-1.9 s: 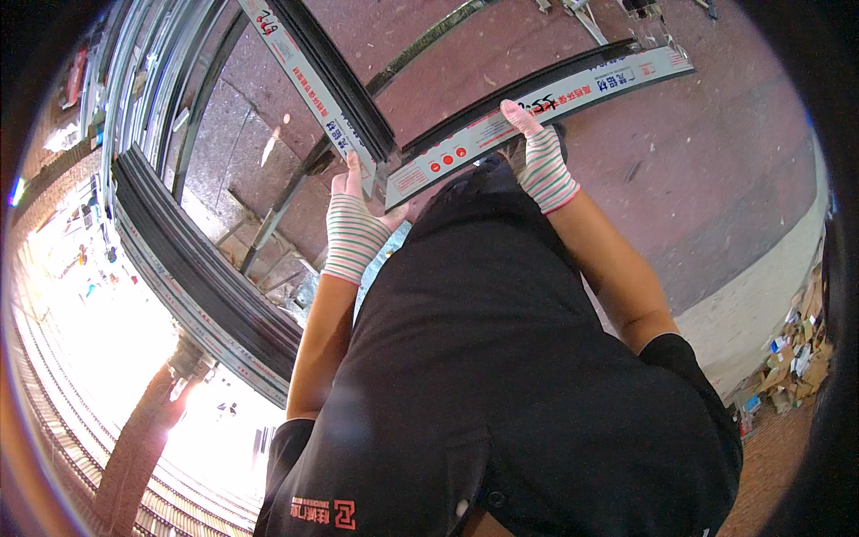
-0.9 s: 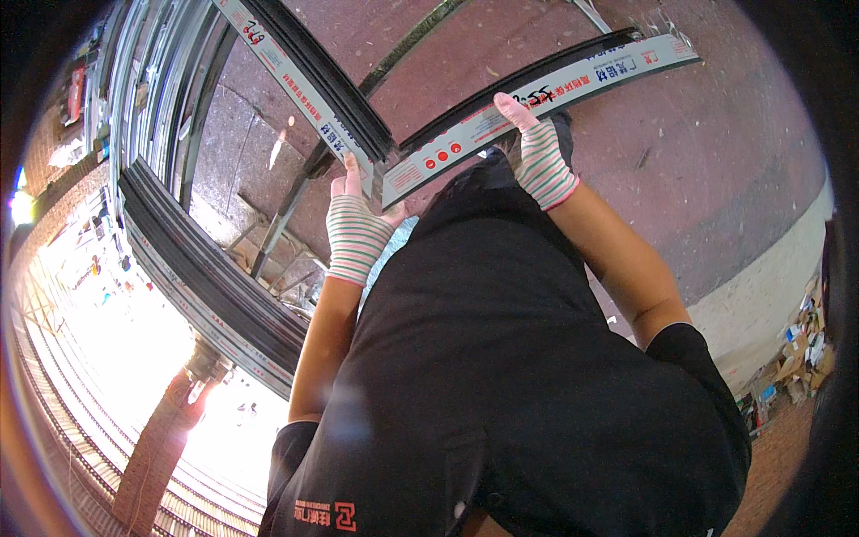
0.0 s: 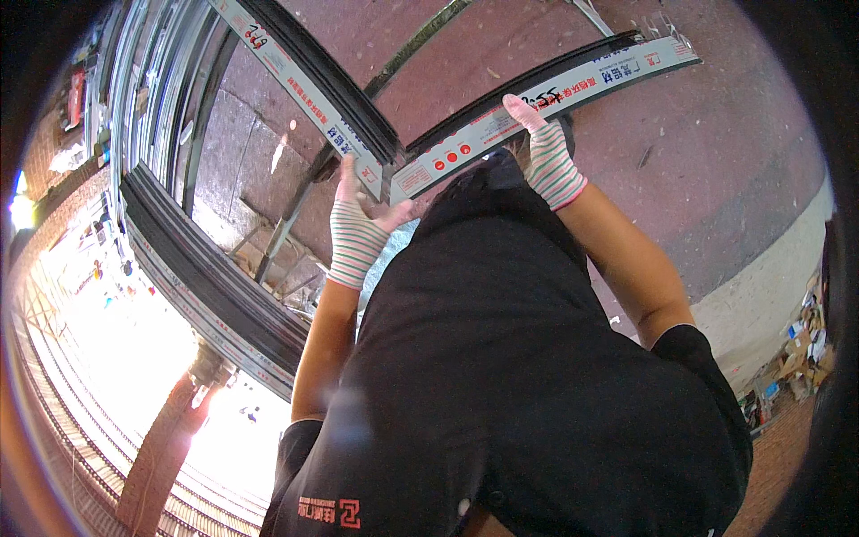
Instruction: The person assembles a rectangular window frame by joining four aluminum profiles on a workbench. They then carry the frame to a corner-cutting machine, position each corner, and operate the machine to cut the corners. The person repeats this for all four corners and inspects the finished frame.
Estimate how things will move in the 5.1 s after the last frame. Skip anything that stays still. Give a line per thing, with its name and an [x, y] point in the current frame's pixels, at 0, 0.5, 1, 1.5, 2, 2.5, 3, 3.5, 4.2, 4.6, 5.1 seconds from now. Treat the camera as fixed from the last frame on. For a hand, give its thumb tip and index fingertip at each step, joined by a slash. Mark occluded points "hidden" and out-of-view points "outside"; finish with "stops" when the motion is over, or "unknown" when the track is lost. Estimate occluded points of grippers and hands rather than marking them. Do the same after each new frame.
long aluminum profile marked 672: [306, 86] [313, 85] [311, 90] [304, 90] [309, 84] [312, 93] [317, 98] [319, 100] [329, 98] [321, 89] [266, 86]
short aluminum profile marked 558: [540, 98] [541, 103] [535, 100] [561, 50] [569, 37] [610, 47] [608, 65] [600, 67] [591, 59] [602, 54] [533, 77]
left hand: [406, 201]/[356, 149] [339, 129]/[377, 117] [365, 133]/[381, 133] [369, 128]/[397, 123] [360, 81]/[368, 85] [350, 87]/[369, 77] [366, 94]/[369, 93] [370, 97]/[374, 98] [377, 96]/[386, 102] [378, 96]/[389, 94] [339, 107]/[339, 106]
right hand: [507, 100]/[507, 104] [519, 99]/[514, 102] [516, 96]/[512, 100] [528, 74]/[511, 67] [535, 59]/[515, 52] [561, 70]/[534, 54] [567, 89]/[542, 71] [558, 91]/[536, 72] [560, 82]/[540, 69] [581, 76]/[546, 49] [652, 14]/outside

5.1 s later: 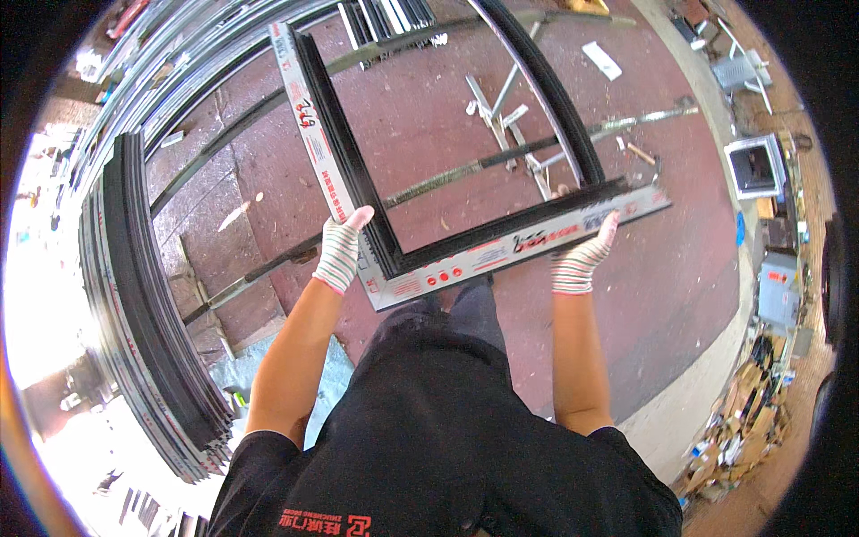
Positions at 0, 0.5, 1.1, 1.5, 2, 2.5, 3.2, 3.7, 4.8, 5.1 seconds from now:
long aluminum profile marked 672: [322, 150] [323, 139] [332, 139] [323, 153] [321, 158] [335, 140] [335, 171] [334, 181] [333, 187] [333, 189]
short aluminum profile marked 558: [521, 242] [497, 228] [496, 231] [495, 225] [487, 226] stops
long aluminum profile marked 672: [548, 87] [548, 87] [548, 87] [548, 87] [534, 39] [548, 50] [546, 65] stops
left hand: [369, 207]/[363, 205] [358, 202]/[335, 192] [525, 246]/[519, 206] [525, 228]/[520, 198] [524, 226]/[517, 210] [511, 233]/[508, 198] [517, 229]/[511, 199] stops
right hand: [617, 213]/[590, 188] [597, 201]/[586, 190] [607, 216]/[596, 203] [565, 131]/[564, 110] [558, 93]/[551, 76] [543, 95]/[552, 62] [543, 104]/[555, 68] [545, 101]/[554, 68] [547, 102]/[552, 70] [549, 100]/[545, 79]

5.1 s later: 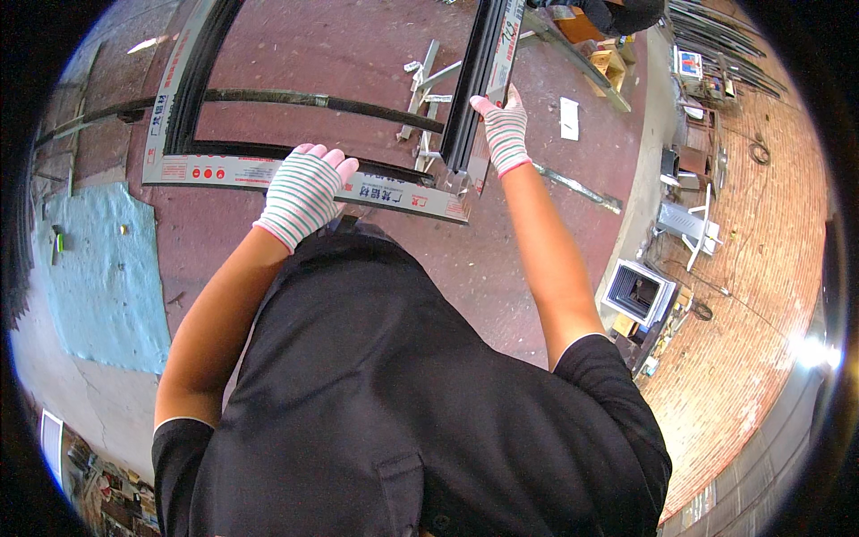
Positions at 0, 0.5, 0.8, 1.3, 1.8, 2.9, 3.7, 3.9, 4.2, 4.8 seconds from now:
long aluminum profile marked 672: [184, 60] [188, 58] [189, 59] [189, 59] [186, 60] [187, 57] [206, 30] [220, 11] [228, 0] [272, 18]
short aluminum profile marked 558: [306, 173] [305, 177] [305, 179] [305, 177] [305, 177] [309, 174] [312, 178] [317, 181] [311, 191] [327, 177]
long aluminum profile marked 672: [494, 51] [494, 54] [492, 57] [497, 54] [495, 52] [494, 50] [502, 63] [502, 74] [495, 97] [537, 105]
left hand: [338, 199]/[350, 164] [337, 197]/[349, 165] [338, 195]/[349, 166] [338, 198]/[351, 169] [339, 198]/[350, 171] [339, 196]/[352, 165] [335, 196]/[352, 161] [344, 212]/[353, 162] [425, 139]/[451, 111] [483, 154]/[474, 129]
right hand: [472, 97]/[489, 79] [467, 101]/[488, 87] [465, 99]/[484, 88] [473, 104]/[486, 93] [471, 104]/[486, 95] [468, 108]/[485, 98] [465, 111]/[480, 104] [487, 159]/[483, 152] [461, 224]/[448, 217] [447, 201]/[450, 206]

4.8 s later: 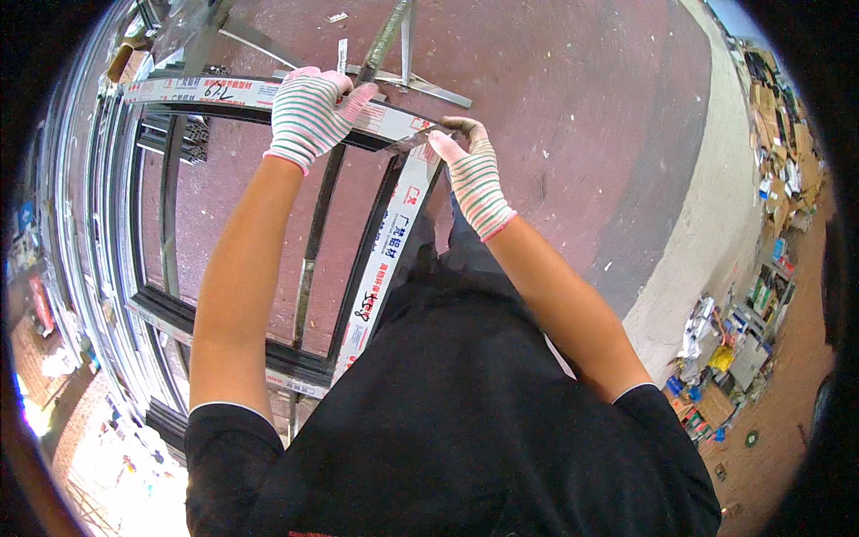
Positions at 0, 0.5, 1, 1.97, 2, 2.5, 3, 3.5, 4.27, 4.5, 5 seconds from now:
long aluminum profile marked 672: [235, 342] [241, 351] [257, 359] [257, 351] [257, 351] [266, 353] [194, 312] [198, 317] [207, 362] [212, 368] [190, 369]
short aluminum profile marked 558: [378, 268] [378, 273] [378, 272] [382, 265] [382, 266] [377, 266] [381, 268] [378, 268] [354, 311] [375, 278] [369, 282]
long aluminum profile marked 672: [262, 99] [262, 99] [256, 98] [257, 97] [257, 97] [268, 96] [276, 100] [273, 101] [282, 76] [274, 74] [254, 73]
left hand: [373, 91]/[343, 95] [375, 92]/[342, 95] [379, 94]/[344, 93] [380, 97]/[344, 89] [380, 97]/[344, 90] [380, 92]/[349, 101] [396, 94]/[360, 102] [402, 96]/[369, 109] [294, 332]/[323, 333] [372, 322]/[393, 315] [343, 305]/[350, 298]
right hand: [432, 136]/[443, 124] [432, 131]/[429, 126] [432, 127]/[429, 123] [425, 133]/[426, 136] [424, 132]/[426, 136] [494, 113]/[471, 108] [448, 119]/[413, 114] [447, 120]/[405, 115] [389, 8]/[380, 17] [252, 76]/[258, 59] [236, 95]/[242, 83]

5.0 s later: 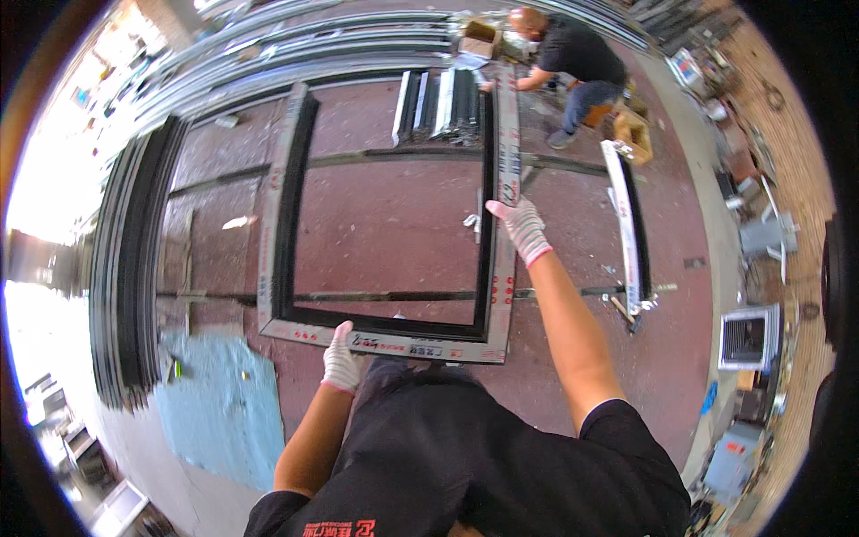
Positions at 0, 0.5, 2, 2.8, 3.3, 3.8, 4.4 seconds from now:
long aluminum profile marked 672: [285, 201] outside [557, 246] [549, 259] [555, 253] [549, 246] [545, 247]
short aluminum profile marked 558: [380, 338] [342, 194] [450, 134] [430, 119] [440, 112] [435, 119] [435, 119]
long aluminum profile marked 672: [502, 208] [635, 220] [349, 264] [346, 247] [342, 240] [333, 252] [348, 243]
left hand: [352, 323]/[352, 325] [386, 213]/[361, 202] [419, 141]/[431, 123] [365, 273]/[344, 230] [355, 266]/[332, 225] [452, 293]/[451, 255] [541, 312]/[527, 303]
right hand: [487, 202]/[493, 201] [600, 212]/[616, 204] [337, 436]/[347, 440] unknown

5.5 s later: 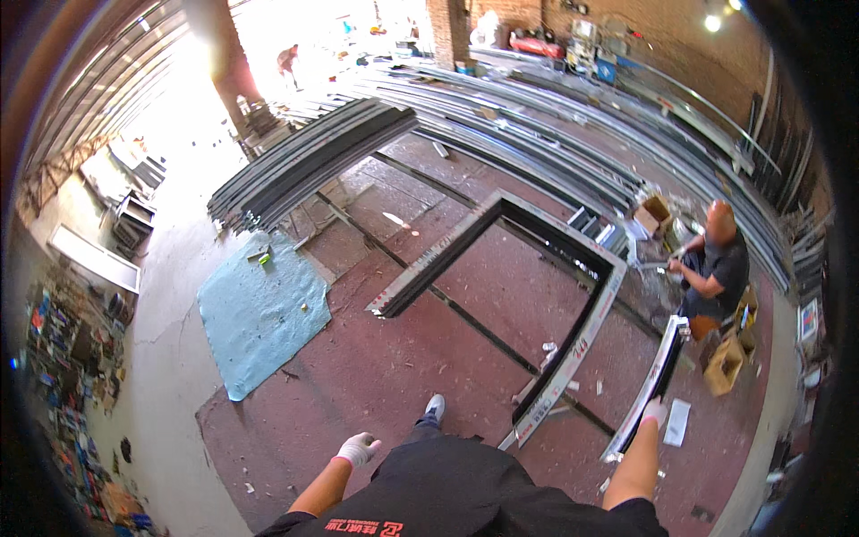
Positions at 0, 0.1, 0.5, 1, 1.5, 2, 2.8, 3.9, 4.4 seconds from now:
short aluminum profile marked 558: [651, 389] [646, 388] [600, 365] [475, 364] [440, 398] [450, 390] [422, 385] [439, 386] [428, 385]
left hand: [381, 443]/[375, 440] [397, 424]/[390, 420] [487, 364]/[493, 360] [455, 356]/[463, 370] [425, 377]/[432, 387] [411, 356]/[429, 370] [388, 351]/[392, 363] [403, 355]/[409, 361] [396, 356]/[401, 357]
right hand: [657, 394]/[658, 406] [658, 393]/[657, 407] [624, 394]/[630, 400] [523, 390]/[532, 390] [493, 406]/[498, 403] [543, 463]/[527, 439] [496, 447]/[485, 442] [503, 440]/[497, 431] [496, 440]/[492, 424]

